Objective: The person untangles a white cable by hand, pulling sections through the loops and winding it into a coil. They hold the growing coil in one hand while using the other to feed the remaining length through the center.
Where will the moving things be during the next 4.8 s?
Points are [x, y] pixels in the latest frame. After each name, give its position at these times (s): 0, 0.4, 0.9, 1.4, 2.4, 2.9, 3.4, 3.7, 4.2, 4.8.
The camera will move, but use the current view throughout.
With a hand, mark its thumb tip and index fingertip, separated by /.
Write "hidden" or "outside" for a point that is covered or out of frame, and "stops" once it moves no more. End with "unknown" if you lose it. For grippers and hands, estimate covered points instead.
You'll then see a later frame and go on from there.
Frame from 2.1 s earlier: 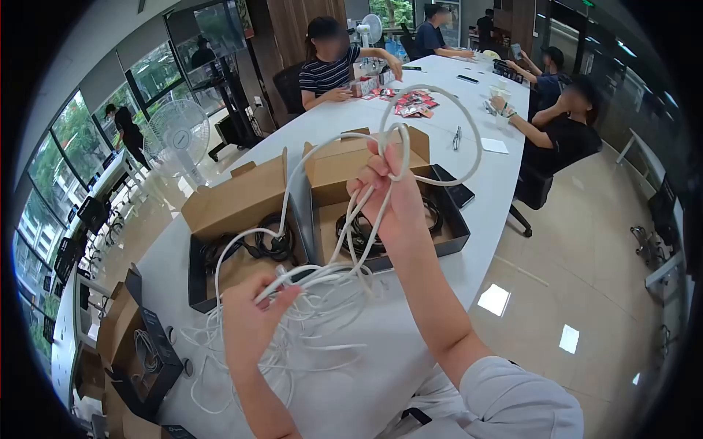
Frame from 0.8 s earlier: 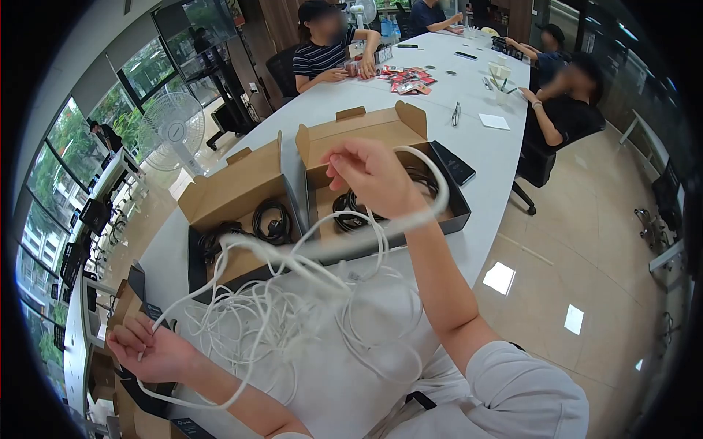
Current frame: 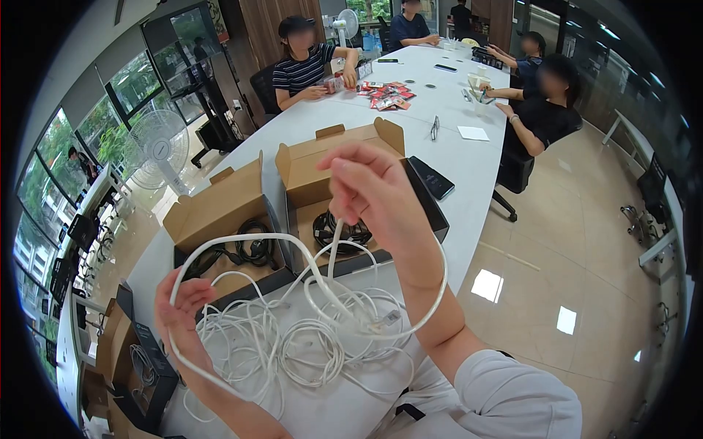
tangled white cable: [321, 294] [308, 322] [321, 277] [337, 273] [297, 331] [318, 307] [316, 307] [304, 311] [284, 302] [299, 288]
left hand: [156, 301]/[180, 271] [182, 312]/[183, 272] [273, 351]/[297, 317] [251, 284]/[260, 281] [251, 339]/[230, 295] [286, 297]/[276, 279] [263, 280]/[267, 277] [259, 280]/[257, 273] [209, 280]/[210, 271] [255, 322]/[239, 284]
right hand: [342, 157]/[318, 168] [264, 276]/[254, 231] [371, 137]/[347, 132] [402, 132]/[381, 119] [256, 307]/[248, 297] [278, 248]/[265, 245] [294, 246]/[283, 242] [296, 242]/[292, 240] [295, 208]/[295, 209] [441, 129]/[418, 128]

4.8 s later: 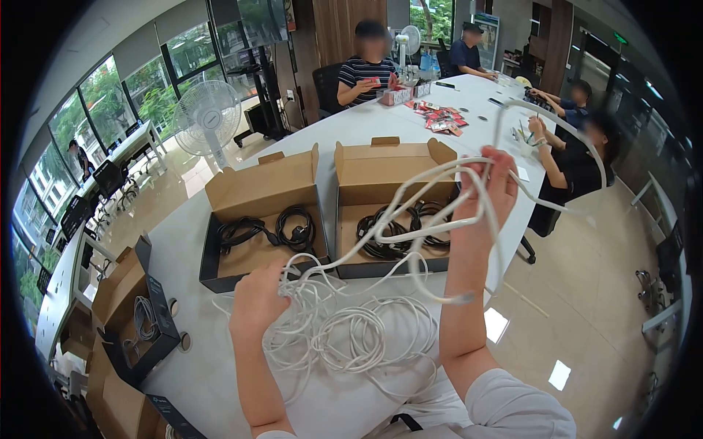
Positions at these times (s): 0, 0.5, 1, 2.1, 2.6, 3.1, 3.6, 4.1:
tangled white cable: [357, 274] [365, 280] [369, 292] [323, 321] [340, 278] [346, 265] [340, 270] [353, 272]
left hand: [291, 301]/[285, 261] [261, 299]/[238, 239] [340, 325]/[342, 284] [260, 279]/[250, 254] [323, 267]/[310, 238] [262, 273]/[259, 273] [233, 280]/[226, 262] [305, 269]/[305, 259]
right hand: [511, 161]/[493, 156] [533, 172]/[522, 169] [514, 165]/[508, 164] [288, 290]/[289, 280] [330, 219]/[327, 222] [416, 164]/[399, 172] [466, 155]/[457, 158] [411, 163]/[403, 171]

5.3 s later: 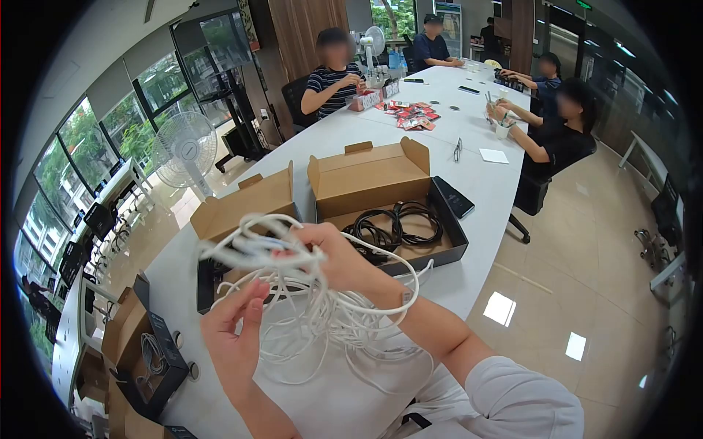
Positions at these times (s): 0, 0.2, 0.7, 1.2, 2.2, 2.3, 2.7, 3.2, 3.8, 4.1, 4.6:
tangled white cable: [319, 296] [323, 297] [327, 292] [337, 277] [315, 316] [321, 321] [338, 315] [351, 304] [340, 298] [323, 302] [295, 336]
left hand: [260, 302]/[259, 287] [278, 292]/[270, 276] [274, 296]/[262, 278] [232, 307]/[229, 295] [169, 313]/[170, 311] [164, 324]/[162, 318] [291, 332]/[272, 300] [365, 362]/[360, 341] [196, 311]/[216, 303] [125, 339]/[129, 322] [115, 346]/[109, 320]
right hand: [279, 266]/[278, 260] [277, 256]/[275, 263] [287, 235]/[283, 249] [392, 157]/[378, 161] [480, 149]/[470, 143] [490, 151]/[480, 146] [452, 153]/[440, 148] [457, 152]/[443, 145] [415, 153]/[397, 145] [361, 172]/[349, 162] [332, 316]/[286, 276]

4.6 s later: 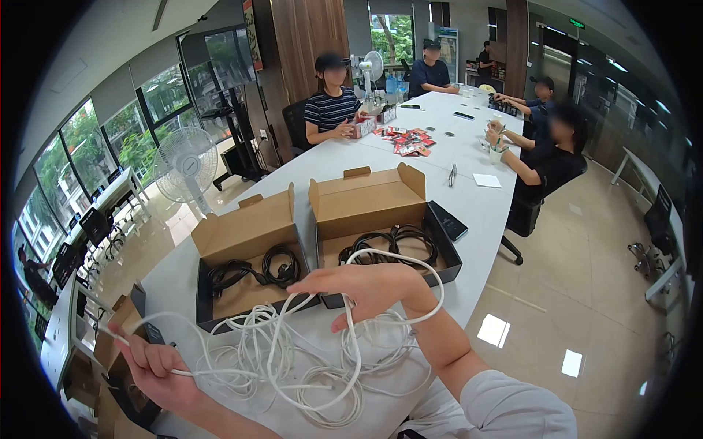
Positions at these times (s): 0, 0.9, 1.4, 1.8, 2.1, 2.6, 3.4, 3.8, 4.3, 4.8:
tangled white cable: [302, 346] [328, 359] [340, 329] [334, 323] [303, 338] [269, 348] [260, 341] [272, 331] [332, 347] [352, 342]
left hand: [119, 348]/[114, 322] [291, 338]/[287, 328] [326, 349]/[319, 342] [282, 309]/[290, 318] [209, 288]/[226, 296] [176, 294]/[185, 291] [145, 313]/[149, 304] [145, 323]/[150, 306] [165, 327]/[170, 301] [289, 307]/[247, 263]
right hand: [336, 329]/[294, 289] [303, 329]/[277, 280] [389, 207]/[366, 237] [365, 198]/[357, 221] [330, 235]/[335, 247] [287, 352]/[261, 320] [305, 371]/[296, 373] [296, 368]/[297, 372] [289, 330]/[268, 310] [286, 305]/[282, 302]

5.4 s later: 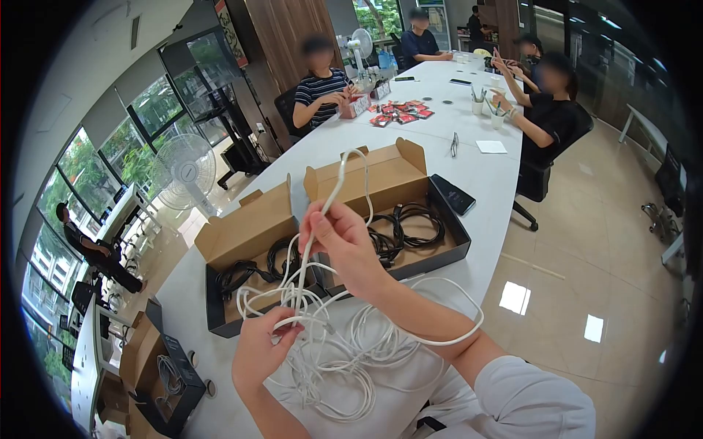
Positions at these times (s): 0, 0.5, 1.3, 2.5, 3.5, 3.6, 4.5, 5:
tangled white cable: [324, 324] [317, 325] [326, 333] [334, 339] [358, 311] [362, 312] [343, 327] [352, 324]
left hand: [296, 332]/[296, 320] [285, 338]/[287, 325] [289, 340]/[287, 331] [317, 343]/[317, 330] [287, 348]/[260, 295] [324, 339]/[294, 288] [250, 299]/[262, 307] unknown
right hand: [315, 213]/[308, 220] [361, 185]/[340, 179] [293, 256]/[289, 257] [442, 155]/[418, 155] [434, 161]/[410, 164] [408, 176]/[378, 181] [477, 436]/outside outside

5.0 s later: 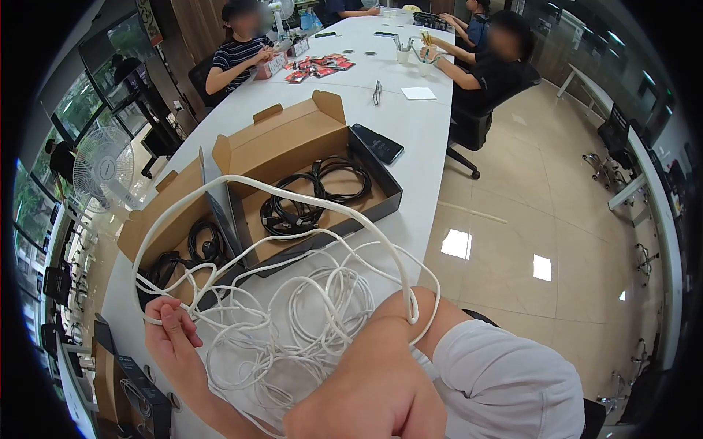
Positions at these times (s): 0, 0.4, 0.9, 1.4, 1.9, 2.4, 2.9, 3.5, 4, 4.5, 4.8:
tangled white cable: [274, 310] [281, 305] [283, 306] [279, 296] [266, 288] [261, 336] [232, 327] [220, 326] [261, 316] [255, 323] [290, 284]
right hand: outside outside outside outside [200, 361]/[194, 339] [172, 299]/[175, 294] [171, 229]/[170, 246] [179, 210]/[173, 225] [198, 219]/[165, 241] [179, 251]/[153, 250] [216, 375]/[189, 353]

